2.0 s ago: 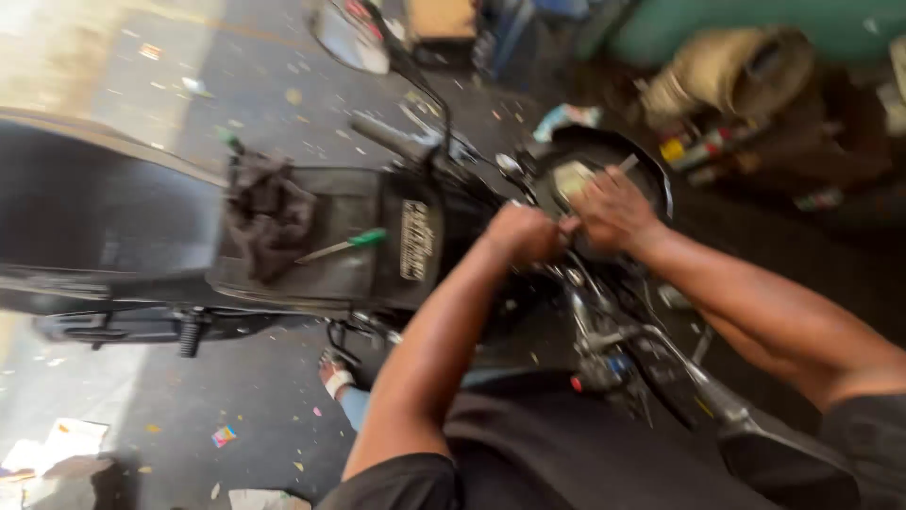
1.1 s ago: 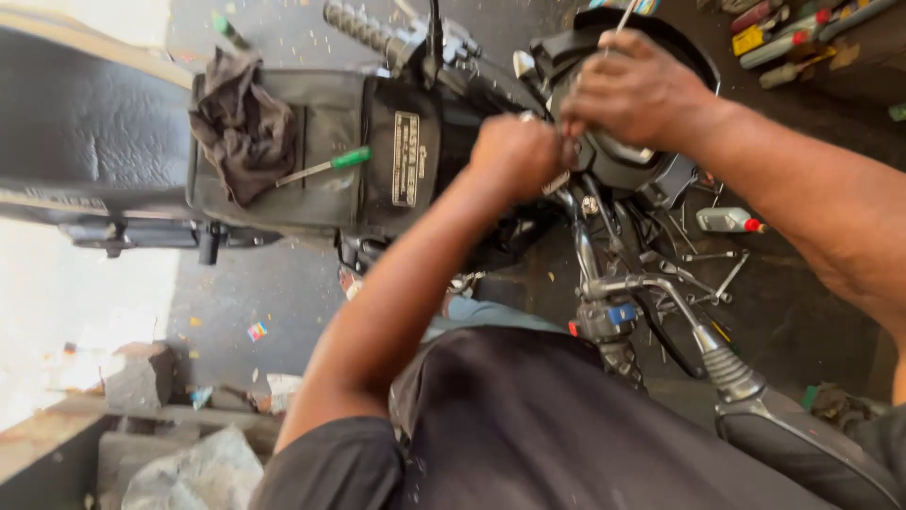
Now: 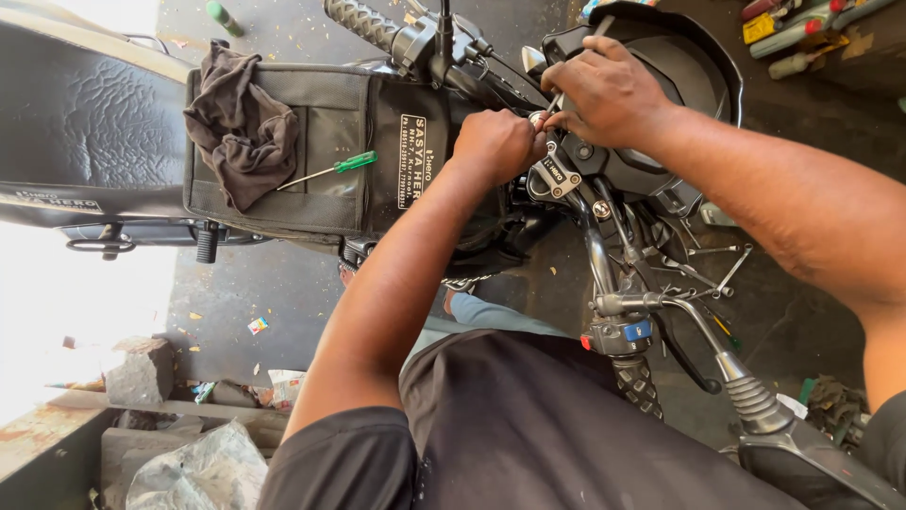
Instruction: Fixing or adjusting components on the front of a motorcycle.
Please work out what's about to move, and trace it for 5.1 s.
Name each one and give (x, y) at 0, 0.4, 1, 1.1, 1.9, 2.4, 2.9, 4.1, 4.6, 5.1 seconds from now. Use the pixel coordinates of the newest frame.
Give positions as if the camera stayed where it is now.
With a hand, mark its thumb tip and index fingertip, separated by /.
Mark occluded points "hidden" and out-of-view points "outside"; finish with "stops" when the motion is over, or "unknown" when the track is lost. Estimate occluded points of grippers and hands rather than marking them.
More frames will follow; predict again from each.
red T-handle hex key: (553, 105) (562, 113) (571, 133) (569, 138) (556, 93) (588, 106) (597, 113) (600, 130) (582, 126) (550, 138)
left hand: (542, 134)/(517, 149) (547, 144)/(517, 155) (549, 154)/(514, 163) (547, 156)/(513, 163) (542, 135)/(511, 145) (564, 143)/(534, 156) (575, 151)/(547, 163) (578, 161)/(544, 175) (581, 156)/(555, 177) (548, 170)/(517, 191)
right hand: (547, 126)/(549, 90) (563, 131)/(571, 100) (560, 142)/(579, 128) (559, 146)/(577, 133) (555, 71)/outside (611, 102)/outside (617, 102)/(609, 26) (603, 129)/(614, 116) (600, 118)/(580, 119) (573, 124)/(549, 129)

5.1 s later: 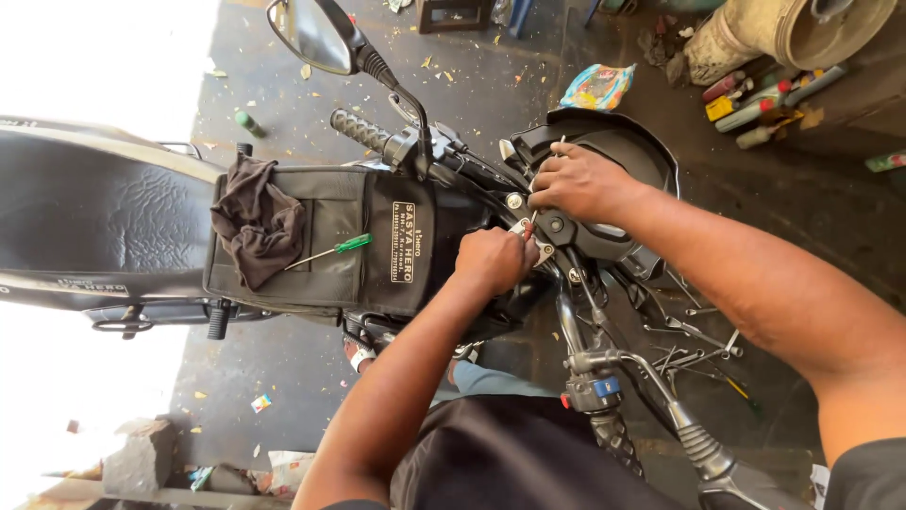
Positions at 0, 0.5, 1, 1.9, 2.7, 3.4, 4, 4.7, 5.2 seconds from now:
red T-handle hex key: (535, 211) (535, 213) (549, 221) (569, 248) (567, 238) (562, 187) (552, 182) (555, 189) (564, 198)
left hand: (534, 239)/(509, 257) (534, 241)/(516, 258) (538, 246)/(513, 260) (551, 260)/(515, 265) (550, 248)/(521, 257) (552, 198)/(524, 201) (546, 197)/(519, 205) (544, 195)/(515, 208) (550, 206)/(521, 203)
right hand: (555, 198)/(534, 203) (548, 203)/(532, 205) (562, 221)/(565, 210) (576, 247)/(584, 245) (589, 228)/(586, 228) (589, 172)/(585, 177) (580, 162)/(570, 167) (573, 179)/(580, 172) (582, 197)/(588, 194)

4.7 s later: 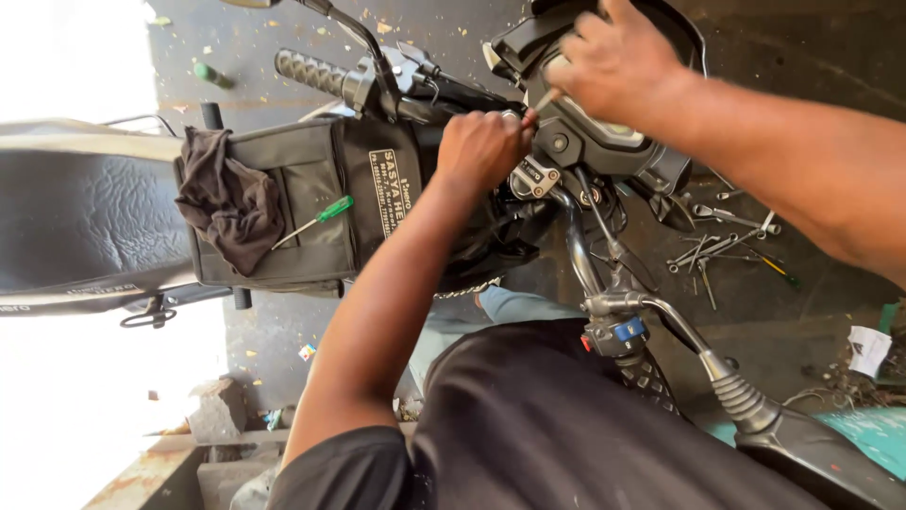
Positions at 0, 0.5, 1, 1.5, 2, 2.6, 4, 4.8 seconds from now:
red T-handle hex key: (544, 103) (555, 113) (566, 138) (560, 101) (355, 167) stops
small silver bolt: hidden hidden hidden hidden hidden (182, 255) (557, 146) (546, 142)
left hand: (528, 119)/(498, 140) (537, 131)/(504, 132) (548, 151)/(497, 146) (547, 127)/(501, 144) (241, 260)/(274, 272) (188, 237)/(221, 204) (515, 146)/(526, 149) (537, 146)/(547, 146)
right hand: (560, 92)/(568, 80) (573, 114)/(581, 108) (578, 135)/(581, 138) (573, 101)/(571, 97) (366, 180)/(362, 167) (222, 270)/(207, 250) (574, 154)/(582, 147) (563, 156)/(570, 147)

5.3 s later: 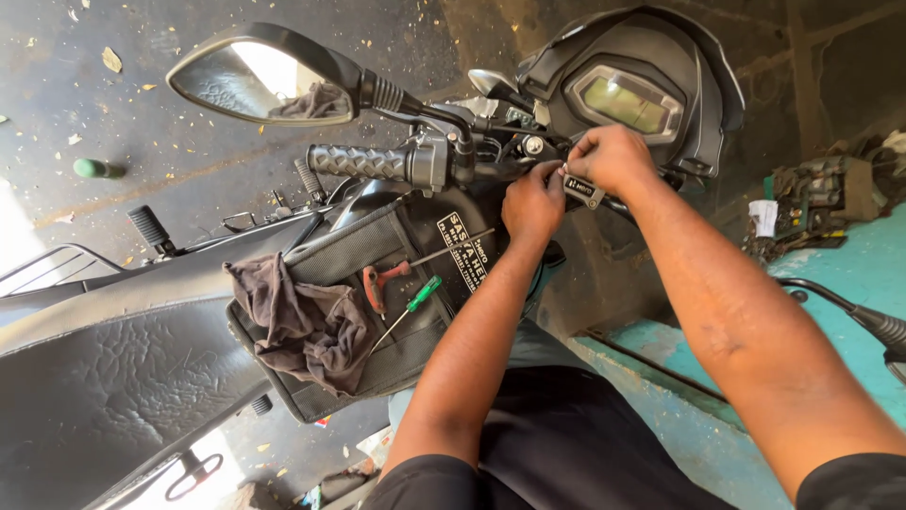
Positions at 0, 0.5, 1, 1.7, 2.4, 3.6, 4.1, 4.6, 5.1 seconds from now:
small silver bolt: hidden hidden hidden (568, 290) (612, 186) hidden hidden (609, 190) (609, 190)
small silver bolt: hidden hidden hidden hidden hidden hidden hidden (523, 280) (586, 232)
left hand: (561, 170)/(558, 164) (558, 169)/(549, 165) (568, 157)/(558, 158) (548, 256)/(566, 239) (524, 259)/(538, 264) (528, 267)/(539, 271) (513, 268)/(526, 273) (498, 246)/(531, 225) (505, 245)/(524, 231)
right hand: (570, 172)/(576, 162) (614, 180)/(610, 168) (655, 280)/(649, 264) (570, 300)/(573, 281) (613, 185)/(616, 177) (607, 181)/(609, 177) (601, 184)/(597, 167) (534, 292)/(534, 268) (582, 233)/(582, 228)

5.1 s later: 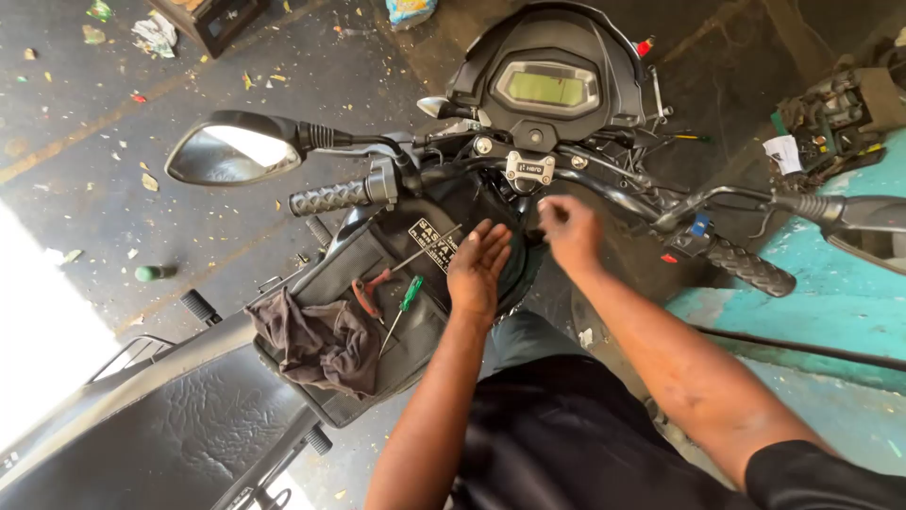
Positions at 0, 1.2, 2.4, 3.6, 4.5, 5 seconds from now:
small silver bolt: hidden hidden hidden hidden (527, 224) (492, 192)
left hand: (469, 235)/(489, 221) (471, 241)/(484, 229) (498, 232)/(502, 230) (538, 195)/(527, 204) (495, 238)/(512, 201) (500, 209)/(492, 200)
right hand: (540, 209)/(540, 205) (551, 174)/(562, 166) (556, 171)/(554, 164) (636, 158)/(625, 145) (547, 232)/(539, 224) (511, 193)/(499, 187)

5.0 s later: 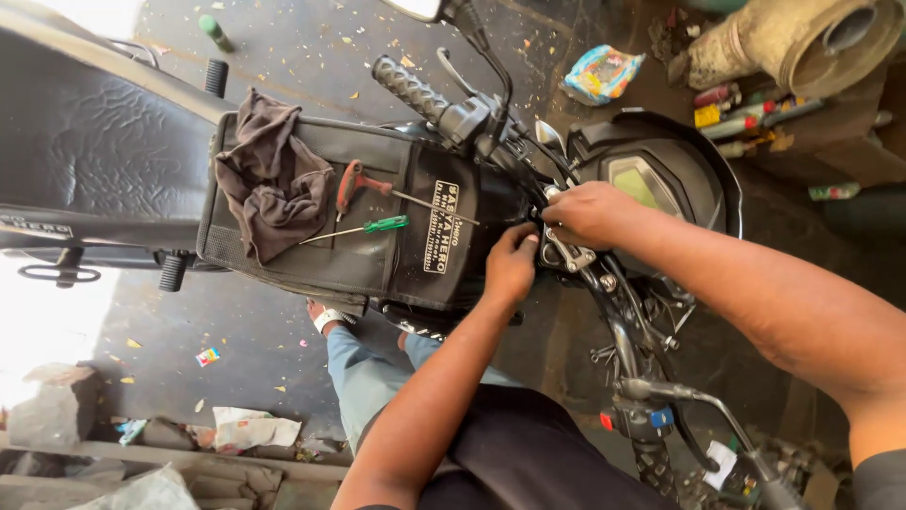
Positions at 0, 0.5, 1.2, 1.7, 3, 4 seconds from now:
red T-handle hex key: (388, 188) (388, 188) (388, 188) (388, 188) (602, 268) (592, 242)
left hand: (534, 238)/(534, 228) (539, 235)/(542, 228) (533, 236)/(532, 225) (532, 236)/(533, 234) (383, 218)/(385, 208) (380, 203)/(381, 193)
right hand: (555, 234)/(552, 221) (559, 236)/(549, 231) (543, 241)/(550, 233) (553, 230)/(556, 222) (593, 273)/(603, 266) (586, 246)/(596, 236)

